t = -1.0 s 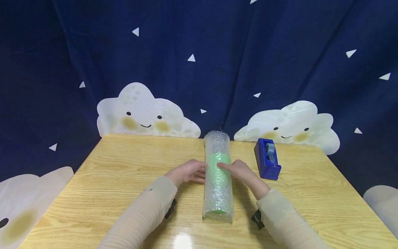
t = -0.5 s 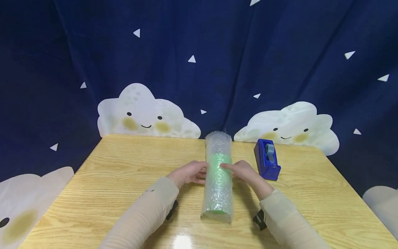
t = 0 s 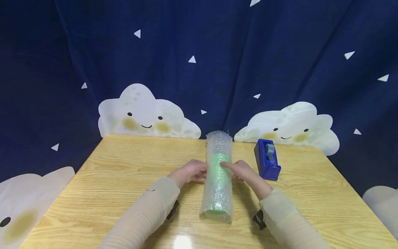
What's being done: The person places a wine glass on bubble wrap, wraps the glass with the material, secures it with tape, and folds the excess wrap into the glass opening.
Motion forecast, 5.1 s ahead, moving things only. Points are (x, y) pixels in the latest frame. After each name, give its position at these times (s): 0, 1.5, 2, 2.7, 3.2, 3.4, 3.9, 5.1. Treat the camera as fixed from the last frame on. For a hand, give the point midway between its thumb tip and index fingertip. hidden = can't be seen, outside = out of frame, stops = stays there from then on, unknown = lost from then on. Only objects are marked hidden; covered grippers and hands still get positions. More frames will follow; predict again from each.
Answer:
right hand: (228, 168) (231, 170) (228, 168) (229, 169) (228, 169) (228, 167) (226, 166) (273, 163)

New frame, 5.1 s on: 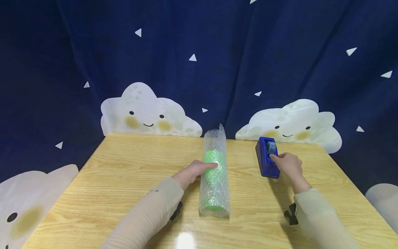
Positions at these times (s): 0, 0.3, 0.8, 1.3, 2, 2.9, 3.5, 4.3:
piece of clear tape: hidden hidden hidden hidden (278, 154) (275, 158) (275, 161) (276, 162)

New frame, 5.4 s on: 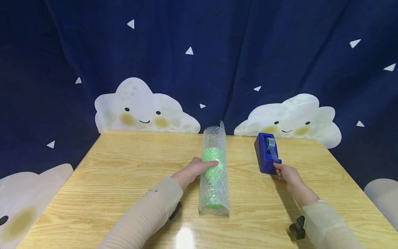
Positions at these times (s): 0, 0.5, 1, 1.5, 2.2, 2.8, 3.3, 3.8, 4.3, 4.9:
piece of clear tape: (275, 160) (275, 160) (275, 160) (275, 161) (275, 161) (275, 161) (277, 165) (274, 164) (233, 158) (210, 156)
right hand: (274, 167) (275, 166) (276, 167) (276, 168) (277, 168) (276, 167) (280, 171) (274, 174) (236, 165) (216, 156)

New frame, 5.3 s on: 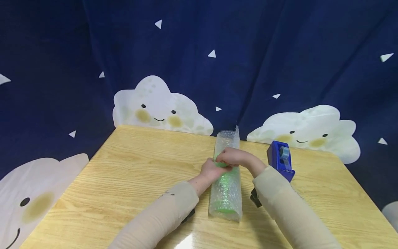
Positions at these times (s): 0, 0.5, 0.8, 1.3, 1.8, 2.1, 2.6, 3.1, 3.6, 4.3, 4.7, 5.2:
green wine glass in bubble wrap: (226, 177) (226, 176) (227, 177) (226, 177) (226, 177) (226, 176) (226, 177) (226, 176) (226, 176) (226, 170) (229, 162) (236, 152)
left hand: (225, 163) (224, 163) (224, 163) (224, 163) (223, 163) (224, 163) (224, 164) (224, 163) (223, 163) (220, 157) (224, 149) (228, 149)
right hand: (225, 161) (229, 162) (230, 164) (231, 163) (238, 165) (238, 165) (241, 165) (237, 169) (236, 168) (235, 161) (239, 153) (243, 151)

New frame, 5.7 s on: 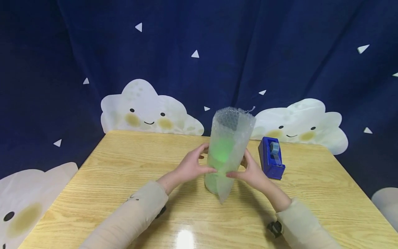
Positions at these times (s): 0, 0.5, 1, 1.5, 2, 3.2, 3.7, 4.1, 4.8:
green wine glass in bubble wrap: (226, 156) (227, 158) (228, 157) (227, 163) (226, 165) (225, 168) stops
left hand: (218, 157) (216, 149) (222, 141) (225, 146) (222, 146) (225, 148) (221, 150) (221, 150) (225, 144)
right hand: (231, 157) (233, 159) (233, 159) (236, 156) (236, 149) (237, 150) (238, 145) (233, 142) (235, 147)

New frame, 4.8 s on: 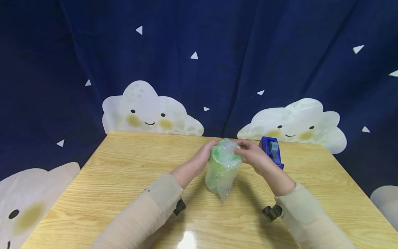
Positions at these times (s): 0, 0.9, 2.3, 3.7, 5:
left hand: (224, 144) (220, 150) stops

